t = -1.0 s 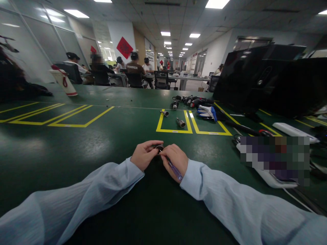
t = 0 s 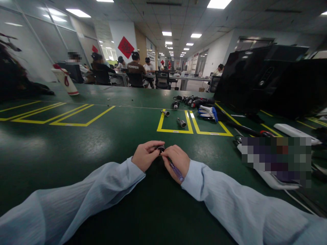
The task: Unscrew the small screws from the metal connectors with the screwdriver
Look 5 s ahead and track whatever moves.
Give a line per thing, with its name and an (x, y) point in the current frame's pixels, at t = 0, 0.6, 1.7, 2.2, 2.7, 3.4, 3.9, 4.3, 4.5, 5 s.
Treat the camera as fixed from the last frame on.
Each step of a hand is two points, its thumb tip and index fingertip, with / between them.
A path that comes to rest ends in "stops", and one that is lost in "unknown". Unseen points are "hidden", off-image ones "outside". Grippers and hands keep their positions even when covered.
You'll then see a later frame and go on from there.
purple-handled screwdriver: (175, 169) (175, 170) (175, 171) (176, 169) (176, 169) (182, 152) (183, 153) (181, 156) (181, 156) (177, 161)
right hand: (165, 156)/(161, 158) (165, 158)/(161, 159) (165, 158)/(160, 161) (166, 158)/(162, 159) (166, 158)/(162, 158) (167, 148)/(165, 149) (167, 149)/(165, 150) (167, 152)/(165, 154) (168, 151)/(165, 154) (167, 154)/(163, 155)

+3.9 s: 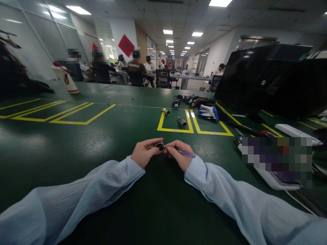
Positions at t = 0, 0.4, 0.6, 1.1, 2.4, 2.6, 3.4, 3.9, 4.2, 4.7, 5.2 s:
purple-handled screwdriver: (183, 152) (181, 155) (181, 155) (177, 160) (177, 166) (177, 165) (188, 194) (198, 186) (191, 188) (193, 169) (194, 175)
cylindrical metal connector: (159, 146) (160, 146) (160, 146) (160, 145) (160, 147) (160, 148) (165, 163) (165, 163) (166, 163) (163, 161) (164, 161)
left hand: (162, 149)/(163, 139) (163, 151)/(163, 139) (163, 151)/(163, 139) (163, 149)/(162, 139) (162, 146)/(163, 141) (163, 147)/(163, 142) (167, 162)/(170, 154) (166, 163)/(169, 153) (167, 167)/(170, 153) (166, 165)/(167, 152) (167, 164)/(167, 151)
right hand: (167, 148)/(165, 149) (167, 151)/(165, 153) (168, 150)/(165, 153) (167, 153)/(163, 154) (165, 153)/(162, 154) (167, 155)/(162, 156) (172, 176)/(165, 175) (178, 172)/(172, 175) (173, 174)/(168, 177) (172, 164)/(170, 166) (173, 167)/(169, 169)

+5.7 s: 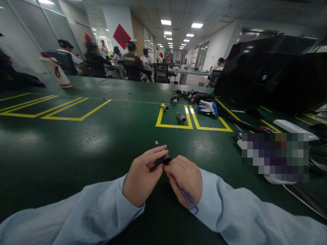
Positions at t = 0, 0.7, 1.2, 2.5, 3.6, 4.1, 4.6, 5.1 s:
purple-handled screwdriver: (185, 194) (194, 168) (185, 189) (188, 195) (189, 117) (183, 121) (188, 162) (173, 168)
cylindrical metal connector: (165, 160) (163, 157) (161, 159) (162, 160) (174, 112) stops
cylindrical metal connector: (181, 118) (181, 118) (181, 118) (181, 118) (181, 118) (182, 117) (181, 152) (171, 159)
left hand: (166, 164)/(170, 151) (165, 158)/(165, 146) (162, 158)/(166, 149) (164, 157)/(169, 151) (172, 116)/(175, 109) (166, 113)/(168, 107) (171, 160)/(178, 149) (159, 164)/(172, 159)
right hand: (169, 170)/(163, 174) (172, 160)/(168, 161) (168, 172)/(162, 172) (171, 174)/(164, 175) (184, 117)/(188, 115) (183, 118)/(185, 116) (178, 159)/(180, 150) (166, 168)/(167, 156)

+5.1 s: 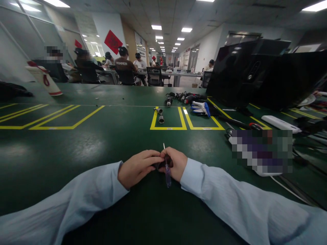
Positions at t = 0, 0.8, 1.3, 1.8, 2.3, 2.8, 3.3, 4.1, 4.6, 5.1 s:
purple-handled screwdriver: (167, 171) (170, 168) (183, 145) (175, 152) (171, 158) (173, 170) (168, 175) (178, 154) (172, 154) (175, 155)
cylindrical metal connector: (165, 161) (156, 159) (150, 158) (145, 148) (144, 152) (148, 154) stops
left hand: (154, 168)/(165, 162) (152, 167)/(161, 165) (146, 156)/(155, 154) (151, 155)/(147, 143) (148, 161)/(151, 146) (149, 161)/(153, 146) (151, 157)/(153, 148) (152, 156)/(153, 149) (152, 159)/(155, 149) (151, 155)/(153, 147)
right hand: (161, 171)/(161, 159) (162, 164)/(162, 158) (171, 145)/(167, 153) (162, 154)/(161, 161) (159, 160)/(156, 165) (159, 166)/(150, 164) (156, 169)/(148, 166) (164, 154)/(161, 162) (162, 155)/(161, 164) (161, 155)/(159, 162)

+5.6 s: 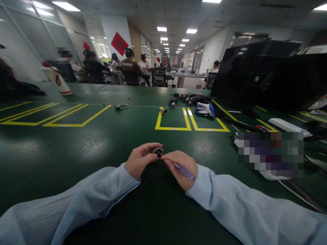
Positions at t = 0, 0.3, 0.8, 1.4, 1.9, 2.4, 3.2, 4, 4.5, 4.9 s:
purple-handled screwdriver: (180, 168) (177, 169) (176, 174) (175, 176) (175, 177) (176, 173) (179, 175) (175, 176) stops
right hand: (167, 163)/(160, 162) (167, 163)/(159, 161) (165, 166)/(159, 163) (163, 167)/(158, 165) (164, 167)/(158, 165) (165, 165)/(159, 165) (166, 169)/(160, 166) (164, 168)/(158, 166) (165, 167)/(159, 166) (164, 169)/(159, 169)

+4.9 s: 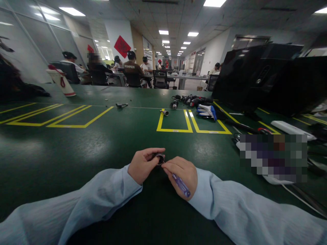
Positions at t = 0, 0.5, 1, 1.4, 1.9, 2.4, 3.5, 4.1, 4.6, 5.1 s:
purple-handled screwdriver: (178, 181) (176, 182) (177, 178) (177, 177) (179, 176) (178, 181) (177, 180) (179, 179) (187, 150) (187, 149)
left hand: (162, 159)/(166, 150) (163, 158)/(165, 149) (163, 159)/(164, 148) (163, 160)/(164, 148) (162, 160)/(164, 148) (162, 158)/(163, 149) (163, 158)/(164, 150) (163, 157)/(163, 152) (161, 158)/(161, 147) (160, 157)/(159, 146)
right hand: (166, 171)/(161, 171) (164, 172)/(159, 171) (167, 169)/(163, 168) (167, 169)/(161, 168) (167, 170)/(160, 168) (165, 170)/(158, 166) (166, 170)/(159, 167) (168, 170)/(161, 169) (175, 152)/(178, 163) (177, 149)/(175, 159)

